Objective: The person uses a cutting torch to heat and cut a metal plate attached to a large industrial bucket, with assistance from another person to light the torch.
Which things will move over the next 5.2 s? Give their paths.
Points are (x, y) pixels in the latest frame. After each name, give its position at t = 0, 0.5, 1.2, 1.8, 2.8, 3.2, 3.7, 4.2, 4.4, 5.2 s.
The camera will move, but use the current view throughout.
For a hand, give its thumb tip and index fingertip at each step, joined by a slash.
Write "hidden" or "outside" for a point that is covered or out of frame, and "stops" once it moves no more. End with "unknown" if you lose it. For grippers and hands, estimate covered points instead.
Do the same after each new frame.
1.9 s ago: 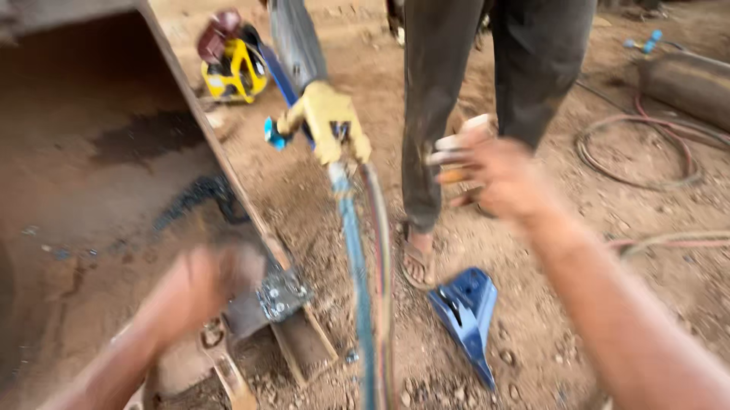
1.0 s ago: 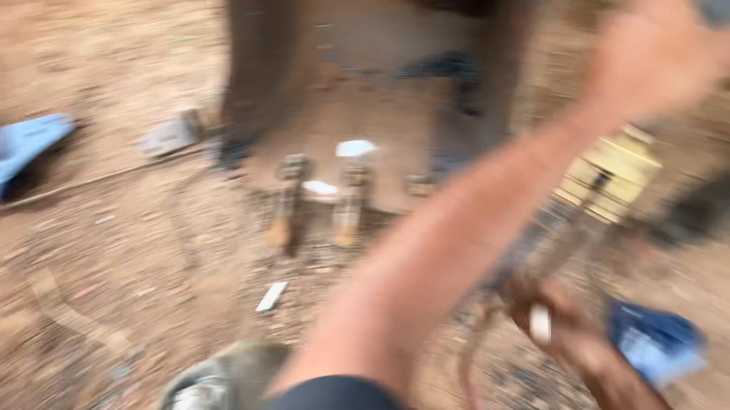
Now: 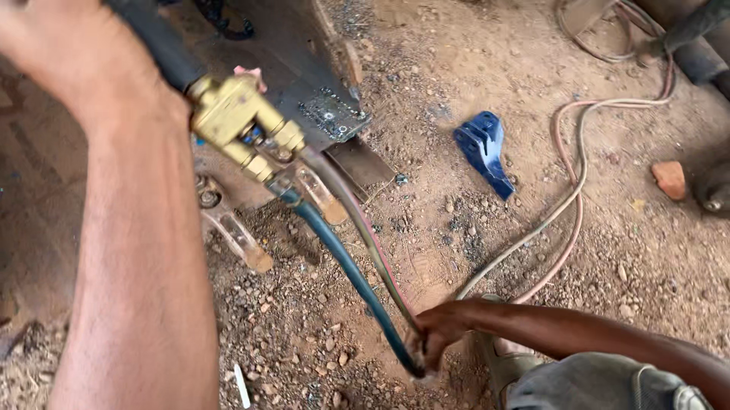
brass cutting torch with hoses: (154, 40) (317, 121) (484, 183) (489, 192) (450, 236) (445, 247) (450, 240) (455, 241) (453, 242) (450, 247)
left hand: outside (319, 98)/(312, 107) (508, 169)/(495, 168) (496, 160)/(471, 184) (255, 60)/(299, 78) (273, 44)/(309, 66) (260, 81)/(276, 78) (280, 96)/(304, 100) (280, 96)/(304, 93) (283, 81)/(306, 103)
right hand: (424, 375)/(414, 371) (563, 354)/(568, 348) (538, 246)/(524, 242) (497, 235)/(481, 213) (478, 283)/(459, 246) (463, 293)/(443, 245) (468, 284)/(443, 253) (470, 279)/(445, 238) (472, 280)/(442, 241) (463, 284)/(439, 249)

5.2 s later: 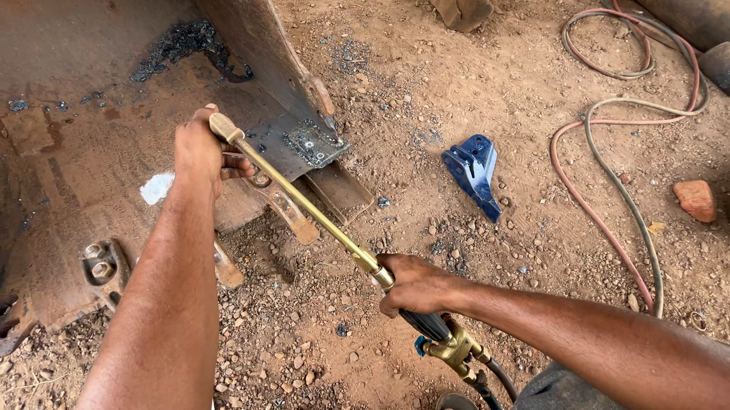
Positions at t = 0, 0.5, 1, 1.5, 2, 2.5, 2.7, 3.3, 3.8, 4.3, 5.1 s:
left hand: (205, 113)/(234, 131) (210, 108)/(240, 133) (215, 108)/(243, 137) (217, 114)/(243, 131) (222, 121)/(246, 126) (222, 121)/(248, 128) (222, 120)/(248, 129) (221, 122)/(242, 125) (229, 124)/(249, 127) (232, 131)/(252, 134) (232, 125)/(260, 138)
right hand: (392, 314)/(379, 275) (391, 315)/(384, 281) (394, 316)/(385, 284) (394, 310)/(385, 278) (392, 305)/(383, 272) (392, 306)/(384, 275) (394, 306)/(386, 276) (393, 306)/(386, 276) (393, 312)/(384, 286) (395, 309)/(388, 282) (395, 315)/(394, 291)

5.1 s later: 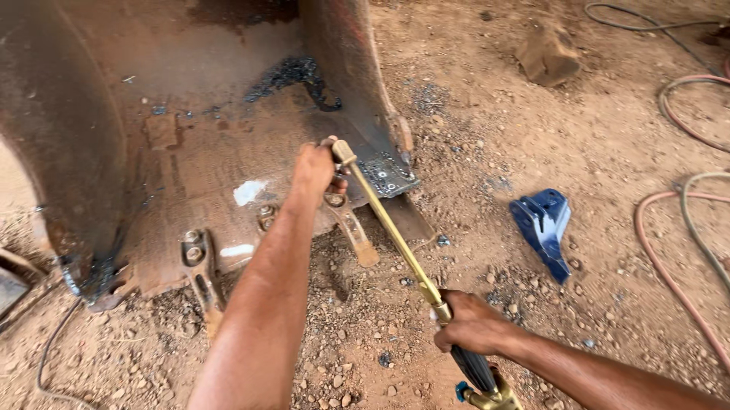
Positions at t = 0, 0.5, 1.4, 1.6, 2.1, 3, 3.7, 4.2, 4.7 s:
brass cutting torch with hoses: (440, 309) (436, 303) (441, 302) (450, 290) (455, 292) (454, 302) stops
right hand: (443, 349)/(444, 325) (442, 340)/(438, 310) (451, 317)/(448, 283) (453, 327)/(444, 290) (463, 327)/(450, 288) (461, 333)/(448, 294) (461, 335)/(449, 297) stops

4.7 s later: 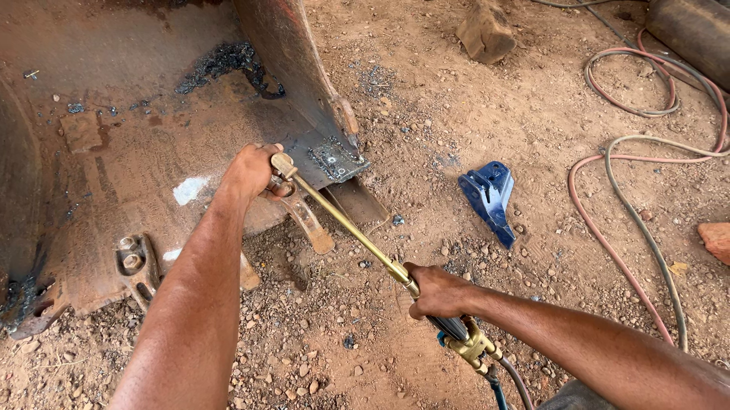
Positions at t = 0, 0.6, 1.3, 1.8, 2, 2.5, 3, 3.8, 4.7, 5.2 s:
left hand: (272, 145)/(287, 161) (272, 148)/(285, 157) (273, 142)/(288, 151) (272, 137)/(288, 149) (271, 135)/(287, 145) (266, 139)/(280, 145) (264, 141)/(278, 145) (266, 140)/(276, 150) (259, 140)/(272, 147) (253, 140)/(267, 147)
right hand: (418, 315)/(406, 282) (419, 315)/(405, 280) (417, 309)/(407, 279) (416, 307)/(405, 276) (415, 304)/(410, 285) (416, 299)/(408, 276) (411, 300)/(403, 274) stops

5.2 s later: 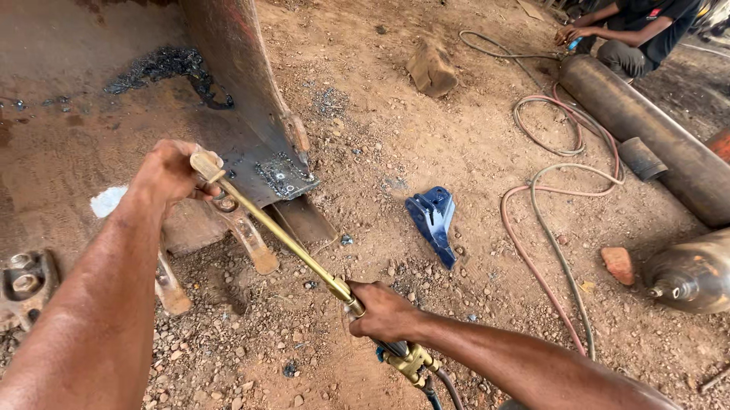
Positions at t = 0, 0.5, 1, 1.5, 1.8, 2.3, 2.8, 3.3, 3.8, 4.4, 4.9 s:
brass cutting torch with hoses: (352, 303) (350, 303) (350, 303) (354, 303) (358, 301) (341, 305) (350, 302) (354, 301) (374, 293) (350, 267) (350, 228)
left hand: (194, 148)/(210, 157) (194, 149)/(208, 151) (194, 150)/(210, 156) (192, 148)/(207, 151) (197, 148)/(210, 154) (200, 151)/(209, 158) (205, 132)/(215, 147) (211, 161)/(216, 165) (187, 189)/(178, 181) (190, 205)/(166, 199) (280, 106)/(318, 127)
right hand: (356, 327)/(350, 304) (355, 326)/(352, 306) (356, 328)/(346, 299) (359, 329)/(349, 300) (360, 326)/(351, 300) (346, 329)/(336, 298) (355, 336)/(341, 308) (361, 335)/(342, 295) (379, 319)/(370, 294) (355, 295)/(347, 273) (343, 268)/(331, 242)

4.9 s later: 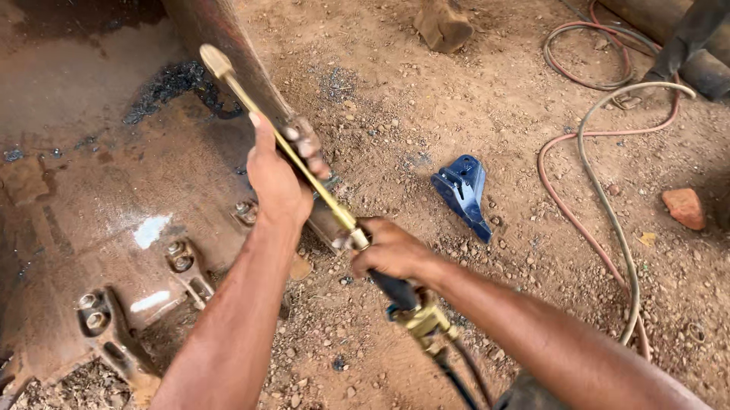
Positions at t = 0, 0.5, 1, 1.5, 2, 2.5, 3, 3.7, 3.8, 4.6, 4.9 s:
brass cutting torch with hoses: (356, 235) (326, 246) (342, 259) (328, 282) (323, 289) (327, 292) stops
left hand: (256, 124)/(301, 138) (262, 142)/(273, 171) (302, 354)/(322, 351) (332, 365)/(338, 373) (330, 389)/(329, 387) (339, 391)/(338, 394) (342, 394)/(340, 401) (343, 397)/(348, 399) (344, 399)/(347, 400) (336, 400)/(332, 384) (338, 403)/(347, 389)
right hand: (357, 275)/(343, 248) (331, 300)/(315, 289) (344, 292)/(316, 298) (327, 306)/(300, 322) (322, 311)/(291, 326) (326, 312)/(298, 325) (329, 316)/(299, 328) (332, 317)/(300, 327) stops

